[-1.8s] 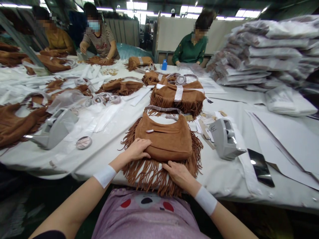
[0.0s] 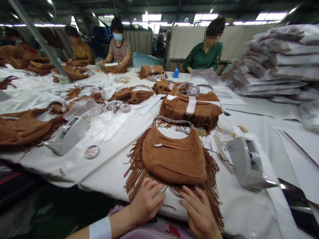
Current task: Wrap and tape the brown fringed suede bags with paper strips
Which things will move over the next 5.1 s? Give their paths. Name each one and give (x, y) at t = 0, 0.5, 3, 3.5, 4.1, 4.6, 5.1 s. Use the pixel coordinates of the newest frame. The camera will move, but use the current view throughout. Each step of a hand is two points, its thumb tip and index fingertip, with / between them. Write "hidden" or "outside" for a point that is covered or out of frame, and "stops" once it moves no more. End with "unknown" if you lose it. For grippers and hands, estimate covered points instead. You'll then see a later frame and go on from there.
translucent white paper strip: hidden hidden (121, 139) (146, 171) outside outside hidden
left hand: (162, 201)/(166, 198) (159, 202)/(163, 198) (121, 133)/(124, 137) unknown
right hand: (194, 208)/(183, 204) (183, 203)/(172, 196) unknown

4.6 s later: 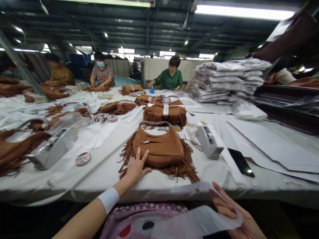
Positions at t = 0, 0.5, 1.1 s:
translucent white paper strip: (209, 216) (248, 161) (164, 195)
left hand: (149, 168)/(148, 150) (140, 160)/(151, 152) (142, 156)/(152, 151)
right hand: (219, 195)/(215, 182) (225, 173)/(234, 160) (157, 183)/(152, 174)

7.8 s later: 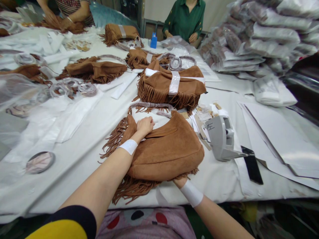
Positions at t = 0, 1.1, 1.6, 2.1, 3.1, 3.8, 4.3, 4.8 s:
brown fringed suede bag: (164, 151) (163, 153) (164, 152) (164, 152) (160, 155) (161, 158) (168, 155) (159, 153)
translucent white paper strip: (162, 198) (163, 200) (155, 121) (165, 200) (162, 215) (163, 215) (164, 206) (157, 215)
left hand: (153, 123)/(152, 124) (150, 114)/(149, 115) (151, 110)/(151, 111) (140, 144)/(135, 130) (140, 182)/(139, 166) (114, 203)/(125, 187) (149, 179)/(162, 173) (142, 177)/(156, 171)

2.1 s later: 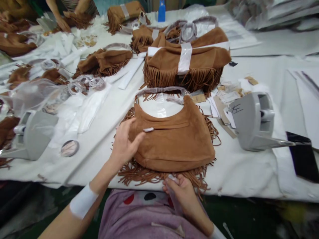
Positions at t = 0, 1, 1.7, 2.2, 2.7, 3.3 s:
brown fringed suede bag: (172, 141) (167, 144) (168, 147) (175, 146) (166, 146) (165, 146)
translucent white paper strip: (173, 189) (173, 192) (175, 191) (178, 185) (167, 192) (168, 108)
left hand: (144, 133)/(138, 119) (149, 169)/(145, 155) (124, 185)/(132, 173) (157, 168)/(169, 163) (151, 165)/(163, 160) (145, 163)/(156, 160)
right hand: (165, 177)/(170, 178) (166, 174)/(171, 182) (164, 177)/(170, 181) (168, 176)/(171, 171) (159, 202)/(162, 200) (179, 193)/(182, 180)

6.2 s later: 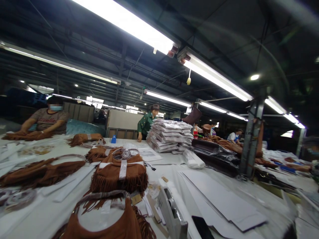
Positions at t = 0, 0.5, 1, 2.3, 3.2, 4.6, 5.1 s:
brown fringed suede bag: (104, 229) (104, 229) (104, 229) (104, 229) outside (90, 228) (90, 230)

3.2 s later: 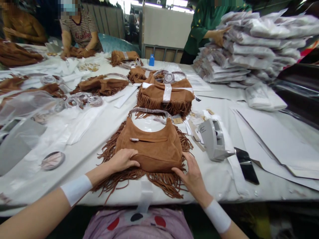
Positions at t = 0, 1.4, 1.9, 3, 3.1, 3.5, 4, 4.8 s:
brown fringed suede bag: (150, 149) (149, 138) (149, 139) (152, 142) (152, 142) (152, 140) (152, 137) (150, 140)
left hand: (139, 164)/(134, 161) (134, 165)/(128, 161) (135, 161)/(132, 157) (163, 163)/(171, 160) (162, 163)/(170, 161) (161, 163)/(168, 159) (157, 148)/(161, 153) (136, 158)/(129, 156)
right hand: (174, 168)/(182, 155) (171, 158)/(168, 155) (168, 154)/(168, 154) (183, 134)/(171, 142) (184, 135)/(173, 142) (174, 173)/(173, 161) (171, 156)/(171, 155) (165, 155)/(167, 156)

